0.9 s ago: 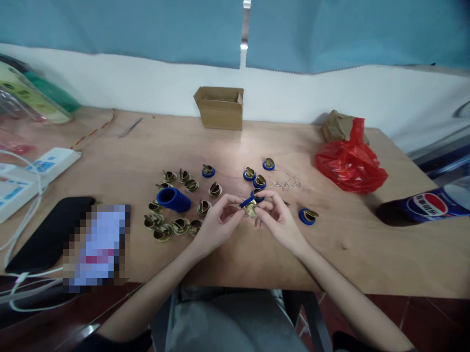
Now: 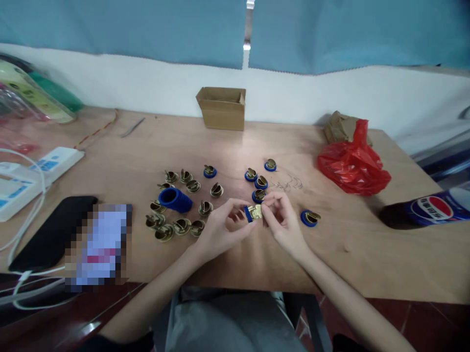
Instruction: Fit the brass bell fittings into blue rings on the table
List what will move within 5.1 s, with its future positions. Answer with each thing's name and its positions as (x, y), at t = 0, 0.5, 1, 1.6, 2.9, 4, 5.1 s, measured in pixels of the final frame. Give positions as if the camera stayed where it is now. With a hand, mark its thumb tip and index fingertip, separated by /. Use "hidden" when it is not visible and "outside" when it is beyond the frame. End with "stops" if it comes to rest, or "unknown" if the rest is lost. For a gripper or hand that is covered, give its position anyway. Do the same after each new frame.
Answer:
left hand: (251, 222)/(250, 207) (250, 220)/(249, 209) (257, 225)/(258, 213) (254, 223)/(248, 217) (243, 216)/(250, 212) (245, 217)/(241, 211) (245, 212)/(251, 202)
right hand: (261, 205)/(264, 202) (256, 212)/(254, 209) (261, 209)/(263, 203) (266, 207)/(268, 210) (262, 215)/(260, 215) (257, 214)/(259, 223) (255, 212)/(254, 214)

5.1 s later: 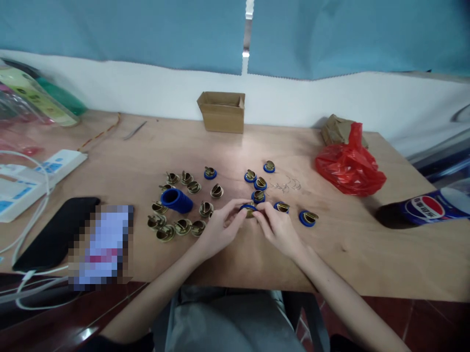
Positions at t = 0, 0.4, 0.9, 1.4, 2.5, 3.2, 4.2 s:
blue plastic ring: (248, 207) (244, 209) (246, 216) (248, 220) stops
left hand: (245, 212)/(251, 202) (245, 215)/(240, 201) (251, 224)/(247, 208) (253, 228)/(252, 213) (251, 225)/(251, 210) (252, 225)/(251, 212) (248, 224)/(254, 207)
right hand: (255, 213)/(254, 214) (251, 219)/(251, 219) (253, 215)/(256, 217) (253, 214)/(259, 219) (253, 211)/(260, 221) (253, 215)/(261, 223) (256, 216)/(257, 222)

